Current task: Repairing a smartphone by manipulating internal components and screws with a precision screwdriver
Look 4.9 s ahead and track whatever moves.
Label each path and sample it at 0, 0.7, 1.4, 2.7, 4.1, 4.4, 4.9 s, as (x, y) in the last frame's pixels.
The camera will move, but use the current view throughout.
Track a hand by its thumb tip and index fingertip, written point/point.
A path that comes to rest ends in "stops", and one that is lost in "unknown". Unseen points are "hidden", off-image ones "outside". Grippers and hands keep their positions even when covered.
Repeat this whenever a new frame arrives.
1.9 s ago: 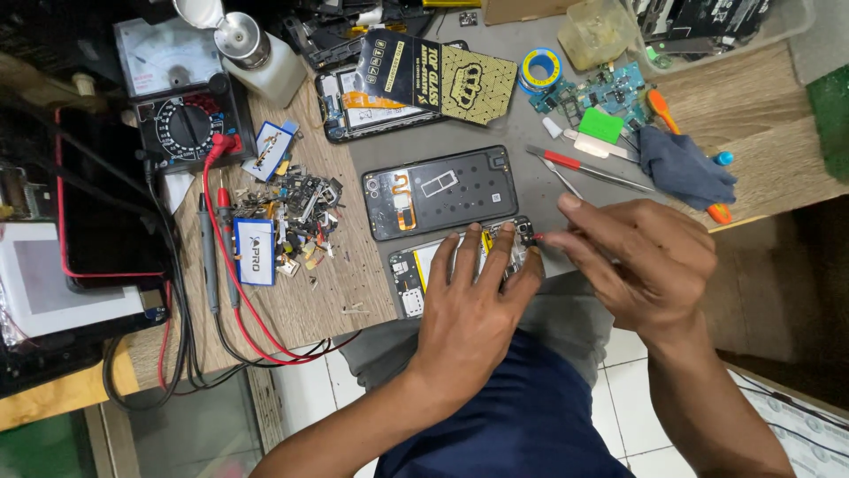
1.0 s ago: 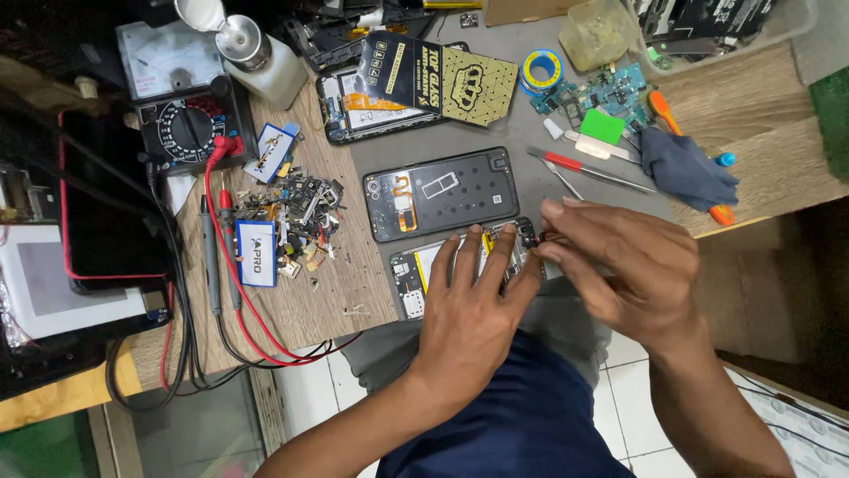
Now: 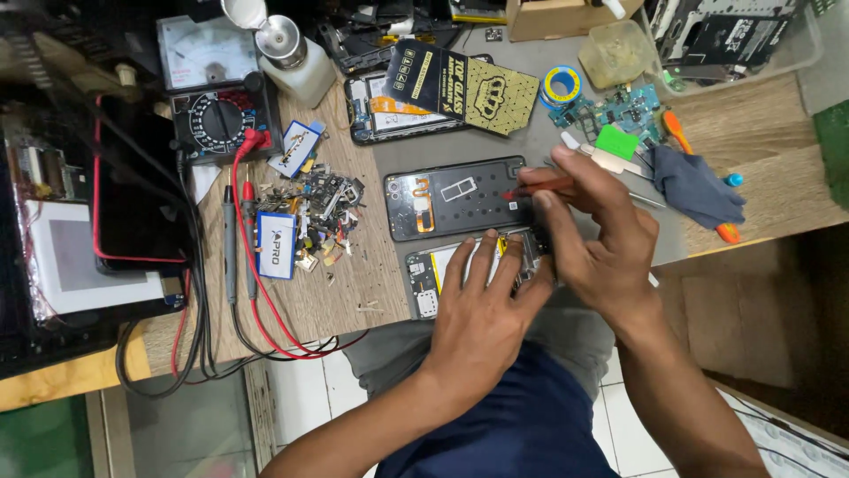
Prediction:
red and copper precision screwdriver: (554, 185) (592, 207) (615, 266) (621, 267) (607, 258) stops
left hand: (524, 288)/(548, 257) (532, 282)/(541, 264) (544, 272)/(540, 266) (533, 287)/(545, 276) stops
right hand: (542, 196)/(560, 158) (597, 211)/(643, 168) (620, 276)/(675, 242) (609, 272)/(643, 239) (586, 281)/(603, 228) (564, 267)/(597, 245) (607, 275)/(597, 227)

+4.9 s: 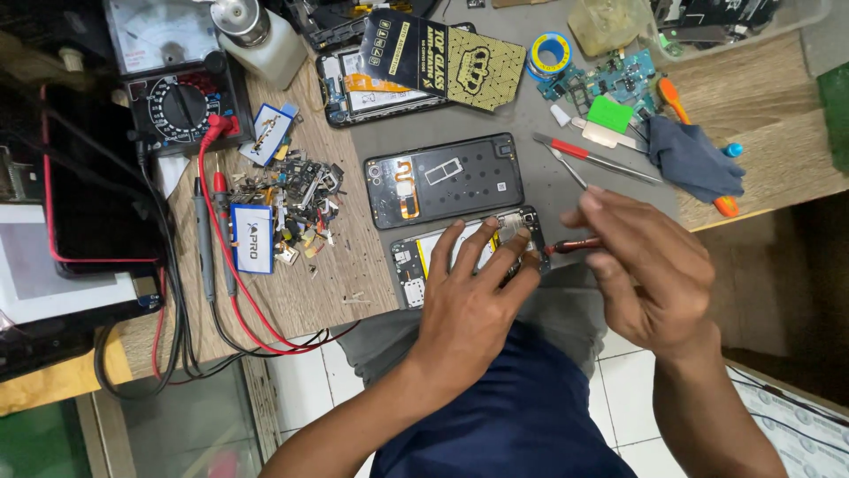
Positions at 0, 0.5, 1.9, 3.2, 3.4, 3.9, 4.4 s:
red and copper precision screwdriver: (596, 242) (594, 247) (505, 182) (591, 221) (589, 221) (592, 221) (628, 225)
left hand: (517, 276)/(533, 260) (512, 281)/(531, 261) (508, 281)/(533, 255) (526, 259)/(522, 243) stops
right hand: (597, 259)/(586, 208) (591, 250)/(589, 206) (499, 189)/(507, 153) (602, 210)/(632, 157) (600, 210)/(628, 159) (601, 211)/(635, 161) (641, 215)/(688, 161)

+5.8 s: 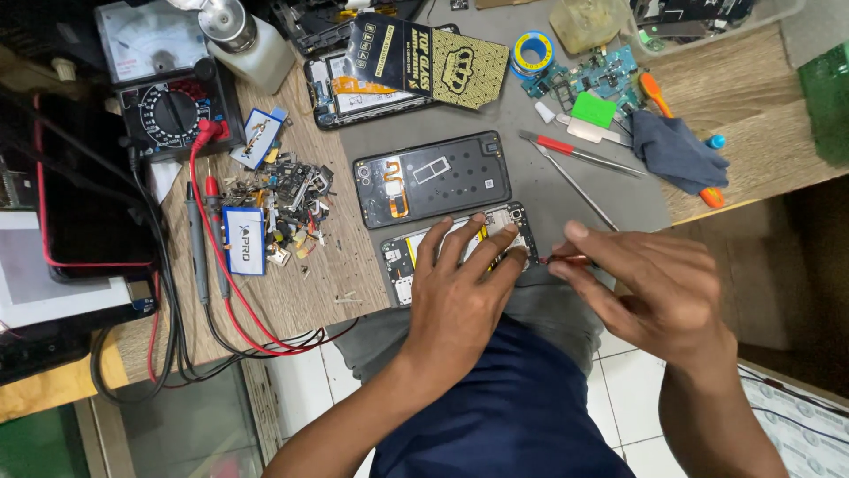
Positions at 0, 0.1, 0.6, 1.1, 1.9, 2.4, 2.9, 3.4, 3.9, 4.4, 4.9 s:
red and copper precision screwdriver: (589, 260) (589, 261) (585, 260) (589, 261) (585, 258) (578, 259) (500, 162) (504, 152) (495, 154) (501, 154) (581, 195)
left hand: (516, 264)/(522, 252) (516, 265)/(521, 252) (513, 267)/(522, 252) (514, 267)/(521, 252) (510, 268)/(519, 251) (509, 268)/(518, 253) (506, 268)/(512, 258) (497, 270)/(512, 255) (500, 270)/(514, 254) (503, 269)/(514, 253) (514, 258)/(507, 237)
right hand: (554, 268)/(573, 228) (549, 264)/(566, 230) (575, 274)/(576, 225) (558, 265)/(573, 242) (568, 257)/(565, 220) (553, 269)/(557, 230) (496, 173)/(522, 137) (497, 158)/(521, 115) (487, 159)/(508, 116) (493, 159)/(518, 108) (580, 182)/(615, 116)

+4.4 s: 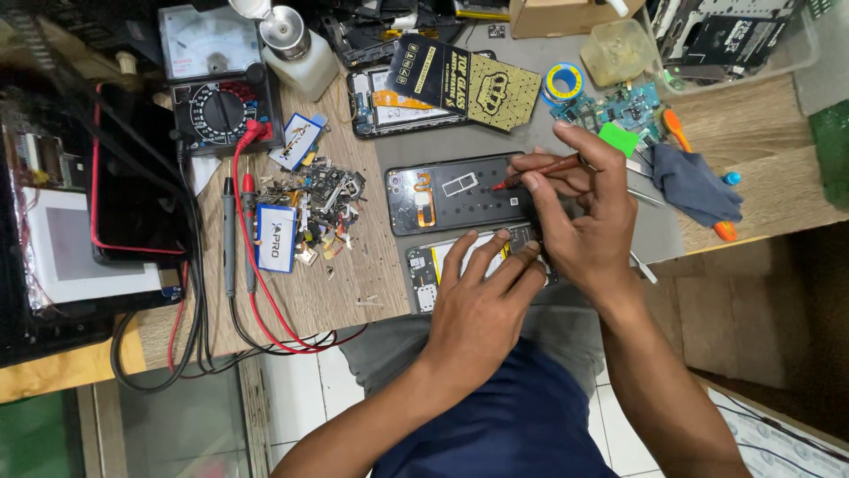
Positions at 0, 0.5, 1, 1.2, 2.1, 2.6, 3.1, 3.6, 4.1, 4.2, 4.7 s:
red and copper precision screwdriver: (540, 173) (609, 217) (595, 225) (595, 225) (603, 240) (605, 243) (615, 245) (608, 244) (624, 248) (623, 248) (612, 245)
left hand: (528, 282)/(540, 268) (540, 272)/(535, 252) (538, 272)/(538, 263) (536, 271)/(534, 257) (535, 271)/(532, 261) (534, 272)/(531, 262) (551, 278)/(536, 257) (536, 272)/(532, 262) (520, 263)/(530, 255) stops
right hand: (530, 177)/(561, 131) (610, 205)/(646, 146) (594, 214)/(627, 153) (593, 215)/(632, 154) (600, 236)/(660, 171) (602, 240)/(661, 179) (608, 241)/(673, 182) (603, 238)/(665, 182) (622, 243)/(681, 203) (620, 244)/(676, 203) (612, 243)/(665, 202)

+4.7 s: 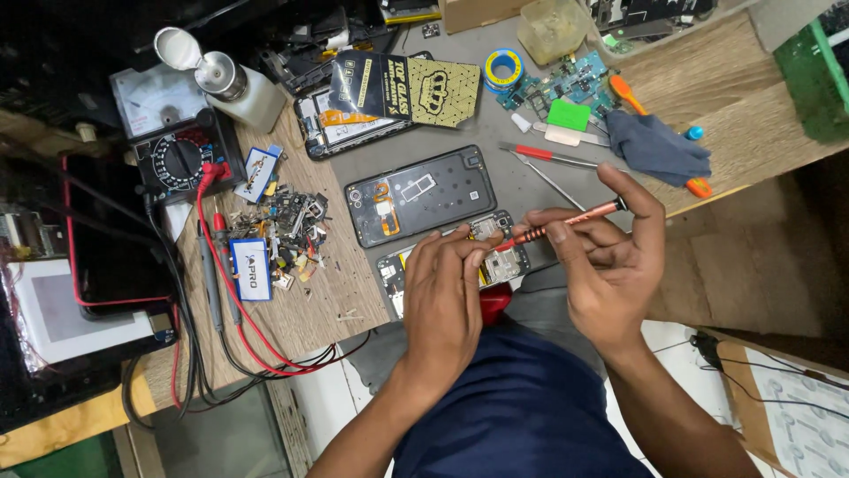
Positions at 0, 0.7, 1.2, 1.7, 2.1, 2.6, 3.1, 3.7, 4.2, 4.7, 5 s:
red and copper precision screwdriver: (557, 226) (560, 225) (552, 227) (553, 232) (564, 230) (610, 223) (583, 240) (580, 235) (566, 218) (544, 220) (538, 220)
left hand: (476, 255)/(486, 246) (473, 255)/(486, 249) (469, 252)/(485, 236) (469, 249)/(482, 244) (469, 253)/(485, 247) (508, 270)/(501, 269) (514, 292)/(501, 277) (480, 288)/(497, 263) stops
right hand: (556, 225)/(601, 174) (556, 221)/(605, 175) (547, 225)/(595, 183) (545, 229)/(595, 203) (559, 225)/(608, 197) (602, 216)/(663, 188) (567, 244)/(610, 199) (572, 241)/(617, 191) (553, 228)/(594, 178) (527, 233)/(555, 191) (525, 232)/(548, 193)

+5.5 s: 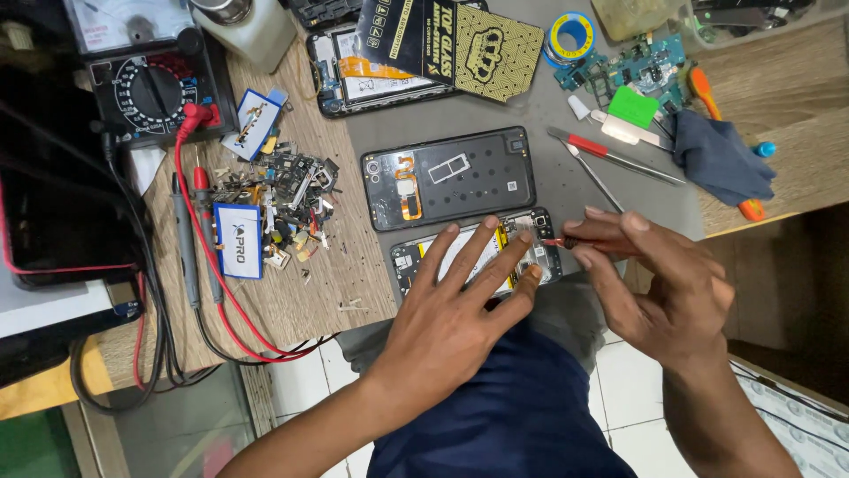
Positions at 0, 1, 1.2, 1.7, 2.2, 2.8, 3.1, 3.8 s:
red and copper precision screwdriver: (602, 244) (618, 204) (619, 204) (618, 205) (600, 238) (588, 241) (589, 237) (629, 231)
left hand: (504, 299)/(530, 275) (502, 302)/(528, 280) (499, 301)/(528, 278) (503, 300)/(528, 279) (503, 299)/(528, 280) (502, 301)/(524, 281) (499, 298)/(525, 282) (507, 304)/(544, 265)
right hand: (576, 252)/(630, 219) (606, 195)/(681, 132) (608, 196)/(681, 132) (606, 194)/(683, 131) (584, 250)/(648, 194) (558, 242)/(586, 220) (566, 233)/(598, 202) (627, 246)/(615, 185)

